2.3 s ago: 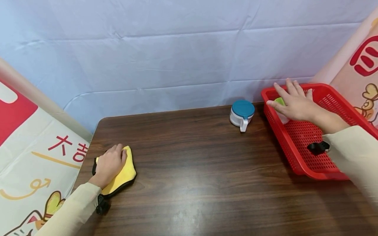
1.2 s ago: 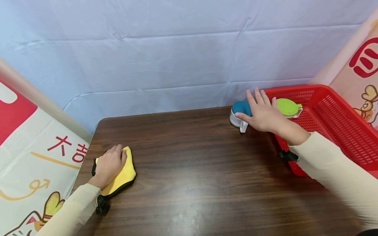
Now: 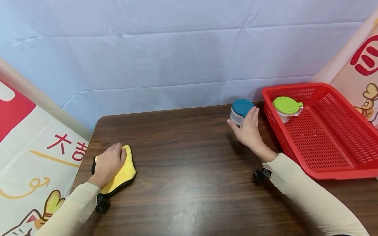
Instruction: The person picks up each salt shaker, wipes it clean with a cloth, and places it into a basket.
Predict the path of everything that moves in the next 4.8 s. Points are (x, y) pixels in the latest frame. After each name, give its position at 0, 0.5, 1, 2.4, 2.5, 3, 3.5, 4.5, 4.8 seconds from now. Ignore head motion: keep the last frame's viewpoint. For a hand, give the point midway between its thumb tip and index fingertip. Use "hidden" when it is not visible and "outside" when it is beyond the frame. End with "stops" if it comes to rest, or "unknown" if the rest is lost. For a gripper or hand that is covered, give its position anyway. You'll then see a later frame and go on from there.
right hand: (246, 114) (251, 116) stops

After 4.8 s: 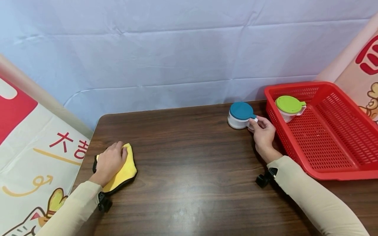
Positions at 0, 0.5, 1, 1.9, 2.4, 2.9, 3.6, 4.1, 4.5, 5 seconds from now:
white salt shaker with blue lid: (240, 115) (240, 116) (240, 116) (234, 119) (227, 122) (221, 123) (219, 124) (216, 124) (214, 125) (212, 125)
yellow cloth with black trim: (121, 170) (121, 170) (121, 170) (121, 170) (121, 170) (120, 172) (117, 176) (119, 175) (128, 168) (150, 164)
left hand: (129, 149) (129, 150) (129, 149) (129, 150) (129, 149) (129, 147) (127, 157) (129, 150) (139, 144) (164, 145)
right hand: (254, 117) (254, 117) (254, 117) (250, 119) (244, 121) (240, 122) (237, 122) (235, 122) (233, 122) (231, 122)

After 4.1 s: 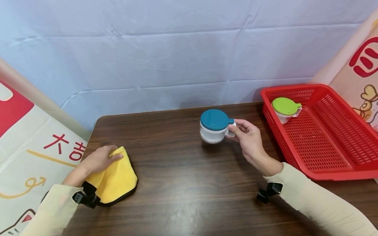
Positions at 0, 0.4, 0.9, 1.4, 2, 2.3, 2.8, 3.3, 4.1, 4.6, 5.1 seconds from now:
white salt shaker with blue lid: (214, 126) (212, 126) (209, 126) (208, 126) (204, 124) (203, 123) (201, 122) (203, 121) (206, 122) (208, 125) (209, 129)
yellow cloth with black trim: (116, 177) (125, 170) (147, 166) (172, 164) (200, 162) (210, 159) (212, 156) (214, 155) (210, 155) (202, 157) (192, 155)
left hand: (126, 152) (136, 145) (162, 147) (186, 147) (213, 142) (220, 137) (222, 133) (221, 132) (218, 134) (211, 139) (200, 137)
right hand: (233, 123) (231, 123) (228, 123) (227, 123) (224, 125) (224, 126) (224, 127) (225, 127) (227, 125) (229, 126) (230, 127)

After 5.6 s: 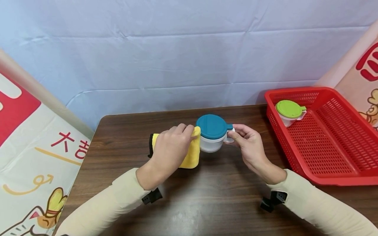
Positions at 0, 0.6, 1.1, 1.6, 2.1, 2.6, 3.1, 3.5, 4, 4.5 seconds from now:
white salt shaker with blue lid: (211, 132) (210, 136) (209, 136) (210, 135) (209, 130) (206, 128) (206, 126) (206, 125) (210, 125) (214, 128)
yellow cloth with black trim: (189, 153) (184, 149) (180, 148) (178, 155) (202, 168) (223, 165) (225, 158) (225, 157) (220, 159) (209, 160)
left hand: (197, 134) (192, 129) (188, 129) (187, 137) (213, 149) (232, 144) (227, 137) (226, 136) (224, 138) (216, 139)

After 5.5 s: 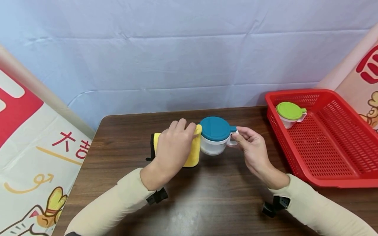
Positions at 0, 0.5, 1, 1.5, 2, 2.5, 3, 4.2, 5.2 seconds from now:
white salt shaker with blue lid: (215, 135) (212, 137) (213, 136) (213, 135) (213, 133) (211, 129) (209, 125) (214, 125) (218, 131)
yellow cloth with black trim: (191, 152) (187, 143) (181, 151) (187, 164) (205, 172) (221, 169) (227, 159) (223, 159) (205, 158)
left hand: (197, 131) (193, 125) (191, 132) (199, 144) (217, 154) (231, 149) (234, 137) (229, 138) (212, 140)

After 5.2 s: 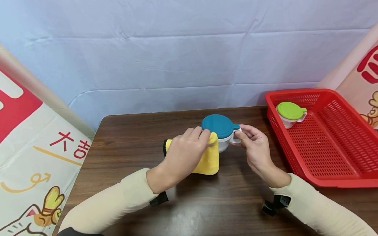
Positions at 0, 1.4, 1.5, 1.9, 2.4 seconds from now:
yellow cloth with black trim: (205, 158) (189, 147) (189, 146) stops
left hand: (212, 140) (198, 129) stops

